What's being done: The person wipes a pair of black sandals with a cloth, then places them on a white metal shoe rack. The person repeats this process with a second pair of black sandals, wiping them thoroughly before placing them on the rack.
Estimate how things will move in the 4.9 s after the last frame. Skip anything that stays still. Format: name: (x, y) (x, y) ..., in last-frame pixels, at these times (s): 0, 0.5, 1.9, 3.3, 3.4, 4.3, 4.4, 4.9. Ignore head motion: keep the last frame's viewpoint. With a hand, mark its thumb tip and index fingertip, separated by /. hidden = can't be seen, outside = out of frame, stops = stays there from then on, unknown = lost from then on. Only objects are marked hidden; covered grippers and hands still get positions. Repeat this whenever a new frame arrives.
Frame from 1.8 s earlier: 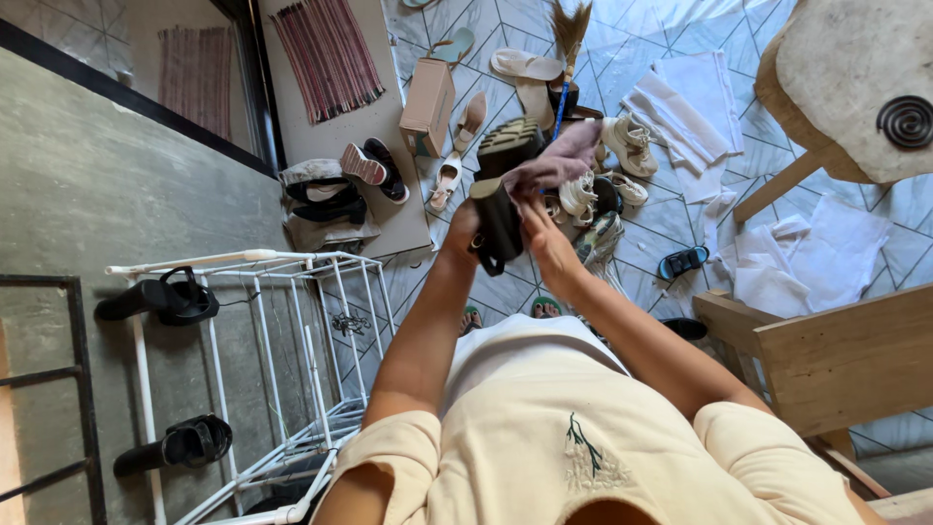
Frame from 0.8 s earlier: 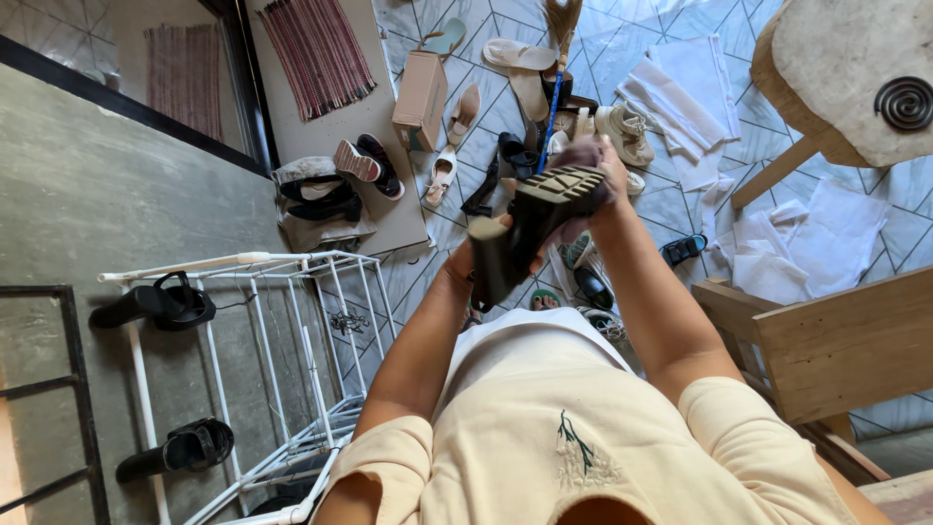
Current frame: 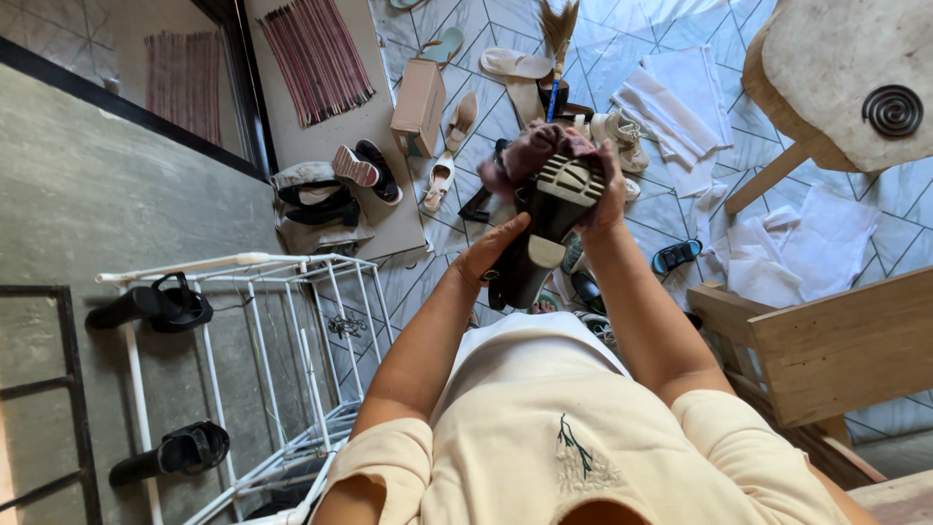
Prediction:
black block-heeled sandal: (542, 226) (526, 206) (518, 189) (522, 186) (524, 186) (493, 162) (478, 156) (470, 148)
mauve cloth: (534, 152) (622, 174) (634, 148) (574, 237) (576, 241) (528, 206) (534, 220) (528, 182)
left hand: (525, 216)/(557, 222) (535, 234)/(531, 194) (460, 185)/(524, 188) (527, 192)/(528, 201) (525, 197)/(526, 197) (437, 162)/(515, 157) (420, 162)/(500, 149) (441, 176)/(487, 149)
right hand: (608, 139)/(568, 127) (670, 154)/(640, 152) (695, 123)/(681, 116) (601, 167)/(567, 169) (609, 167)/(583, 168) (522, 248)/(521, 236) (538, 248)/(532, 241) (527, 227)/(522, 202)

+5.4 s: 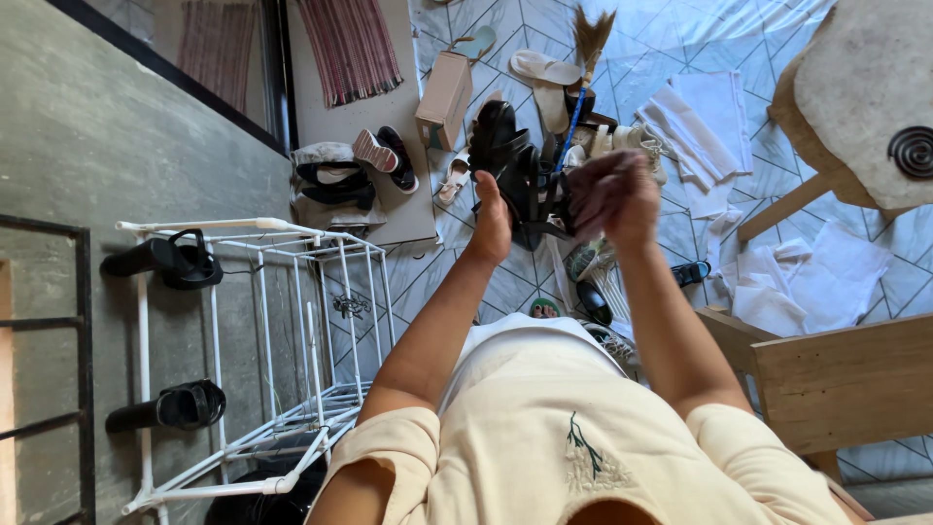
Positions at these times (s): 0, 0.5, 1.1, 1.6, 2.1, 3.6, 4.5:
black block-heeled sandal: (509, 168) (534, 172) (538, 190) (537, 186) (539, 189) (405, 197) (316, 216)
mauve cloth: (601, 190) (556, 216) (592, 168) (557, 190) (559, 189) (473, 212) (396, 259)
left hand: (475, 180)/(512, 166) (517, 184)/(529, 184) (502, 189)/(552, 182) (514, 180)/(550, 186) (515, 187)/(529, 186) (403, 199)/(408, 185) (344, 250)/(317, 224)
right hand: (628, 154)/(605, 155) (564, 174)/(560, 168) (593, 154)/(578, 151) (547, 179)/(548, 179) (543, 176)/(543, 178) (475, 233)/(469, 205) (382, 203)/(366, 217)

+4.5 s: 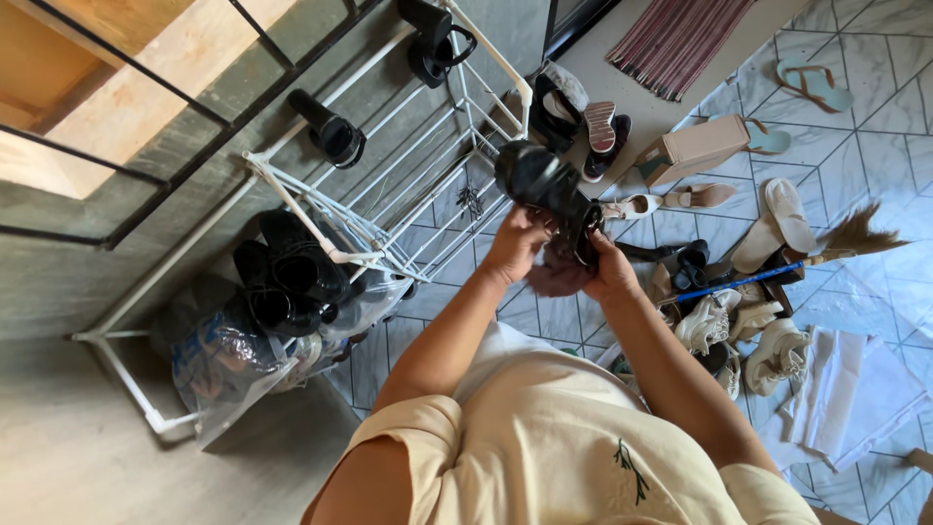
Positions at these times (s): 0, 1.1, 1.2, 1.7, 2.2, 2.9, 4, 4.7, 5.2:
black block-heeled sandal: (550, 193) (498, 160) (484, 167) (350, 185) (340, 192) (311, 168) (322, 166) stops
mauve cloth: (560, 268) (518, 109) (516, 103) (440, 206) (399, 215) (367, 155) (368, 153) (411, 168) (505, 179)
black block-heeled sandal: (328, 130) (328, 130) (328, 130) (328, 130) (328, 130) (334, 138) (337, 141) (358, 133) (358, 133)
left hand: (552, 229)/(551, 198) (465, 172)/(446, 151) (443, 176)/(432, 157) (385, 162)/(367, 136) (327, 195)/(287, 174) (301, 170)/(268, 155) (315, 172)/(288, 160) (295, 204)/(270, 199) (425, 218)/(421, 230)
right hand: (593, 226)/(570, 224) (528, 86)/(512, 97) (486, 96)/(500, 98) (426, 199)/(423, 175) (392, 211)/(373, 180) (333, 150)/(332, 128) (332, 144)/(329, 125) (388, 137)/(391, 127) (508, 135)/(516, 136)

